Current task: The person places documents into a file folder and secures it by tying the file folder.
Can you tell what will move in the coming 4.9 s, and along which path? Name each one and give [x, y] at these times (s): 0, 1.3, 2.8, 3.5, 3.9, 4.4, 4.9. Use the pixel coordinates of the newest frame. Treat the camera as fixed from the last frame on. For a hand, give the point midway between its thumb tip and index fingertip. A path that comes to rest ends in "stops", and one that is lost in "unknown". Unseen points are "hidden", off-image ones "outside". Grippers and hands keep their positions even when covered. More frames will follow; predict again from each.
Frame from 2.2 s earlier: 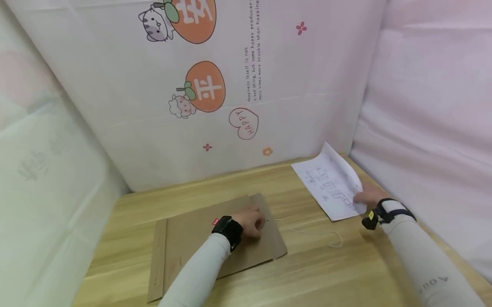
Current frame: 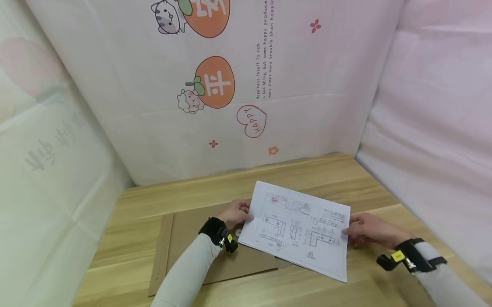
white printed documents: [298, 228] [323, 224] [323, 198] [310, 215] [305, 214] [296, 209] [294, 209]
left hand: [259, 214] [268, 233] [262, 227] [259, 225] stops
right hand: [345, 226] [367, 217] [372, 197] [357, 209] [350, 205] [341, 193] [338, 196]

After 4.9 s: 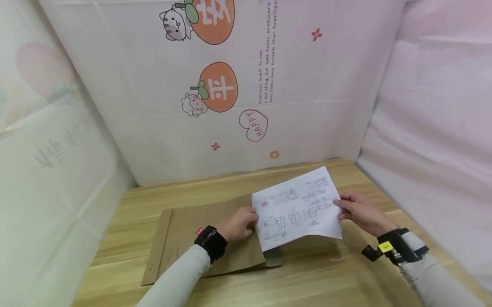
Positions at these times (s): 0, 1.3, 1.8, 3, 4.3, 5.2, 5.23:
white printed documents: [293, 211] [282, 216] [279, 214] [275, 219] [268, 221] stops
right hand: [337, 199] [315, 204] [304, 206] [289, 212] [279, 221] stops

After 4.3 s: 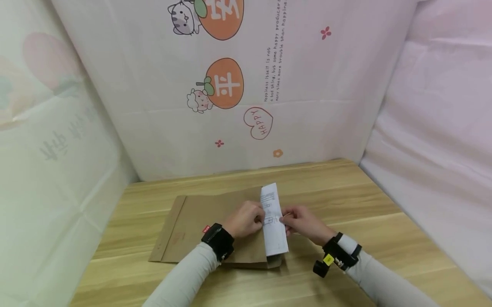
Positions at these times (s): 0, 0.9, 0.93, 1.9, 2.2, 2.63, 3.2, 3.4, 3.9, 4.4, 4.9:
white printed documents: [273, 220] [273, 222] [273, 222] [276, 244] hidden hidden hidden hidden hidden hidden hidden
brown string-tie file folder: [218, 228] [219, 229] [219, 229] [226, 235] [227, 234] [227, 236] [226, 236] [225, 236] [227, 235] [225, 235] [235, 243]
left hand: [264, 224] [265, 225] [265, 225] [274, 229] [277, 229] [276, 229] [277, 229] [277, 228] [253, 227] [245, 225] [254, 222]
right hand: [284, 220] [282, 222] [282, 222] [278, 234] [280, 235] [276, 234] [273, 236] [272, 236] [283, 223] [282, 234] [292, 208]

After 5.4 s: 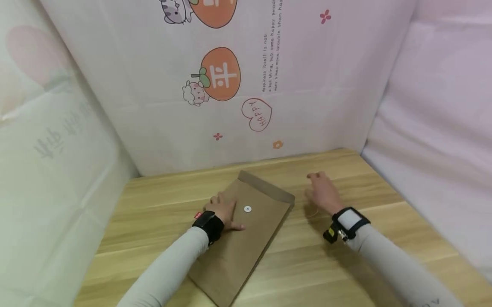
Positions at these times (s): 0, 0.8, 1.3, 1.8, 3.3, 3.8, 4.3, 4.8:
brown string-tie file folder: [239, 233] [250, 232] [250, 230] [253, 227] [249, 231] [249, 231] [250, 238] [250, 240]

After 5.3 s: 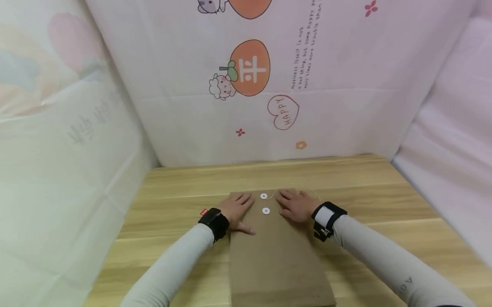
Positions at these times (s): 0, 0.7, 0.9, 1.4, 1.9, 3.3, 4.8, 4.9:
brown string-tie file folder: [274, 240] [275, 229] [276, 230] [278, 229] [280, 226] [293, 208] stops
left hand: [259, 214] [261, 205] [261, 206] [261, 206] [260, 211] [271, 209] stops
right hand: [281, 203] [276, 190] [281, 198] [287, 213] [294, 212] [284, 199] [281, 204] [281, 204]

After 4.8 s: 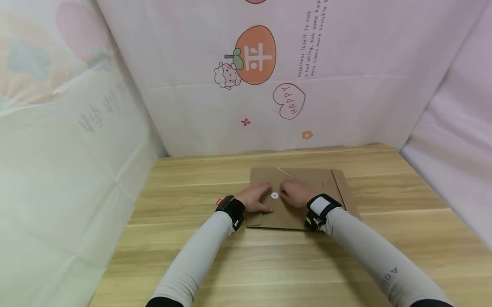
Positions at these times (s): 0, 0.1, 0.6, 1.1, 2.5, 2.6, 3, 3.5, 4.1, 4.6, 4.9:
brown string-tie file folder: [300, 199] [300, 198] [300, 198] [299, 198] [301, 197] [302, 198] [299, 198] [291, 196] [280, 199] [277, 195] [276, 195]
left hand: [277, 201] [277, 201] [277, 201] [277, 200] [279, 198] [278, 198] [275, 200] [272, 214] [285, 230] [287, 220] [287, 220]
right hand: [286, 195] [287, 194] [285, 193] [287, 193] [289, 235] [289, 236] [304, 219] [302, 204] [286, 188] [299, 213] [300, 213]

